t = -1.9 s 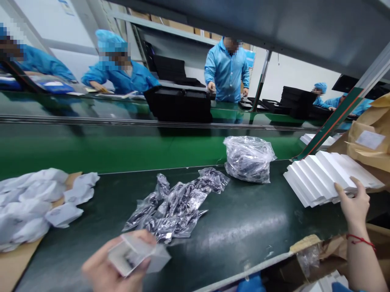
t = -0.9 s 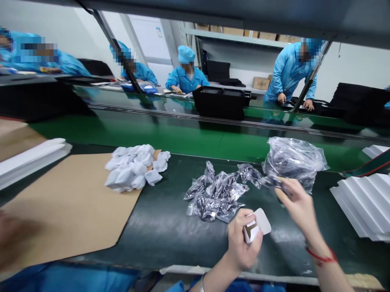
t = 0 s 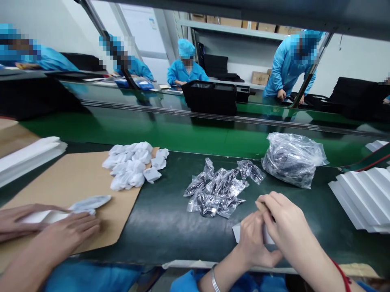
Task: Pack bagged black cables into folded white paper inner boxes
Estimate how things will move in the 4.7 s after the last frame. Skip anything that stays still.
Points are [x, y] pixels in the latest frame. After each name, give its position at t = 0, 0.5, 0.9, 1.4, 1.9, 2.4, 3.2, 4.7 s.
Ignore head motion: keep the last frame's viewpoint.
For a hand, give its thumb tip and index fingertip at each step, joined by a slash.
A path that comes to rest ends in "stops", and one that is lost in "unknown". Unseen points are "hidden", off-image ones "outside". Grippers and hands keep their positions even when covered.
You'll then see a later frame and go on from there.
long white paper box: [253, 233] [249, 232] [258, 224] [260, 223] [260, 221] [256, 224] [336, 202] outside
bagged black cable: [270, 224] [266, 220] [263, 217] [261, 217] [255, 222] hidden hidden hidden
left hand: [282, 244]/[276, 218] [269, 222]/[267, 210] [270, 225]/[260, 210] [273, 228]/[256, 211] [269, 227]/[251, 212] [267, 227]/[256, 213] [239, 227]/[234, 210] unknown
right hand: [268, 203]/[259, 210] [265, 218]/[256, 206] [275, 228]/[271, 228] [266, 235]/[258, 228] [276, 228]/[263, 215] [268, 237]/[261, 225] [348, 217]/[339, 213] outside

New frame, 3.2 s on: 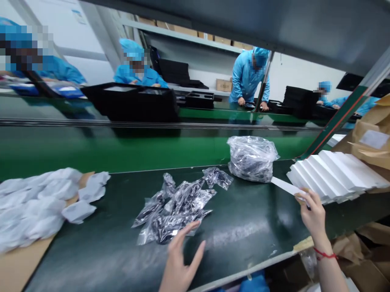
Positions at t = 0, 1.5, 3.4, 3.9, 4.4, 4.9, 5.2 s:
long white paper box: [289, 189] [373, 165] hidden hidden hidden hidden hidden
long white paper box: hidden hidden hidden [68, 259] [184, 227] [224, 227] [220, 231]
bagged black cable: hidden hidden hidden hidden [210, 220] [267, 232] [242, 227]
right hand: [298, 200]/[293, 198] outside [292, 184]/[293, 178] [250, 202]/[245, 197] [213, 213]/[213, 217] [266, 211]/[272, 209] [259, 239]/[242, 232]

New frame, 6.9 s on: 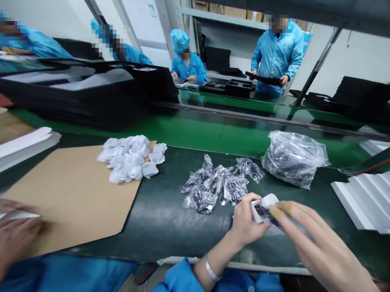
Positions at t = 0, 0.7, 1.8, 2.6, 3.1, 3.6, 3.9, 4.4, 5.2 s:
long white paper box: [259, 211] [258, 216] [256, 223] [289, 244] [358, 206] [353, 205] stops
long white paper box: hidden hidden [150, 210] [150, 210] [141, 212] [190, 221] [244, 230] [268, 223] [268, 225]
bagged black cable: [268, 214] [260, 216] hidden hidden hidden hidden hidden hidden hidden
bagged black cable: hidden hidden hidden hidden hidden [239, 193] [241, 190] [297, 233] [285, 239]
left hand: [271, 217]/[261, 200] [268, 219]/[259, 205] [273, 222]/[268, 209] [233, 214]/[227, 192] [181, 203]/[175, 195] unknown
right hand: [290, 229]/[269, 216] [267, 224]/[259, 214] [271, 228]/[264, 216] [314, 237]/[305, 217] [367, 228]/[365, 224] [252, 193]/[255, 183] [239, 190]/[242, 186] [313, 238]/[291, 227] [303, 244]/[286, 225]

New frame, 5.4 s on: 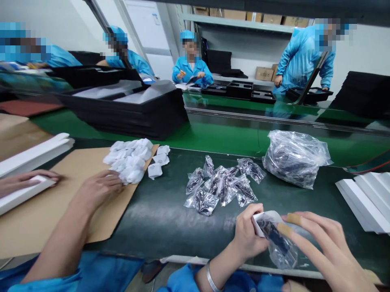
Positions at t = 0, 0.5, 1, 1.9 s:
long white paper box: [262, 224] [266, 222] [257, 216] [260, 224]
bagged black cable: [278, 241] [264, 222] hidden hidden
left hand: [275, 229]/[262, 207] [275, 231]/[263, 214] [269, 227]/[261, 218] [274, 233]/[266, 210]
right hand: [283, 264]/[278, 230] [284, 235]/[273, 222] [269, 224]/[259, 215] [269, 242]/[266, 233]

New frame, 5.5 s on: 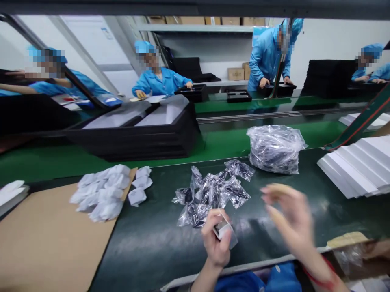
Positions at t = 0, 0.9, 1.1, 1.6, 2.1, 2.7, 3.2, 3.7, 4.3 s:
long white paper box: [224, 231] [246, 221] [237, 226] [248, 223] [246, 219] [247, 220] [245, 225] [243, 228] [335, 177]
bagged black cable: [236, 194] [263, 219] [258, 219] [246, 218] [242, 217] [244, 219] [245, 220] hidden hidden
left hand: [224, 230]/[220, 220] [261, 231]/[256, 214] [269, 240]/[260, 211] [262, 226]/[253, 209] [255, 220]/[240, 206] [263, 229]/[249, 218] [263, 230]/[245, 214] unknown

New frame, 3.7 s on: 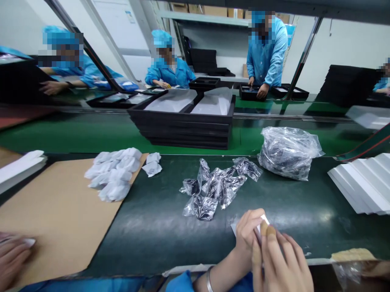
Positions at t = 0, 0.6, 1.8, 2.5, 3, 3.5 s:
long white paper box: [256, 227] [352, 189] [379, 185] [309, 228] [291, 229] [289, 227]
long white paper box: hidden hidden [147, 225] [157, 239] stops
right hand: [260, 245]/[255, 237] [385, 204]/[383, 193] [386, 202]/outside [323, 228]/[338, 207] [296, 239]/[309, 217] [308, 238]/[299, 233]

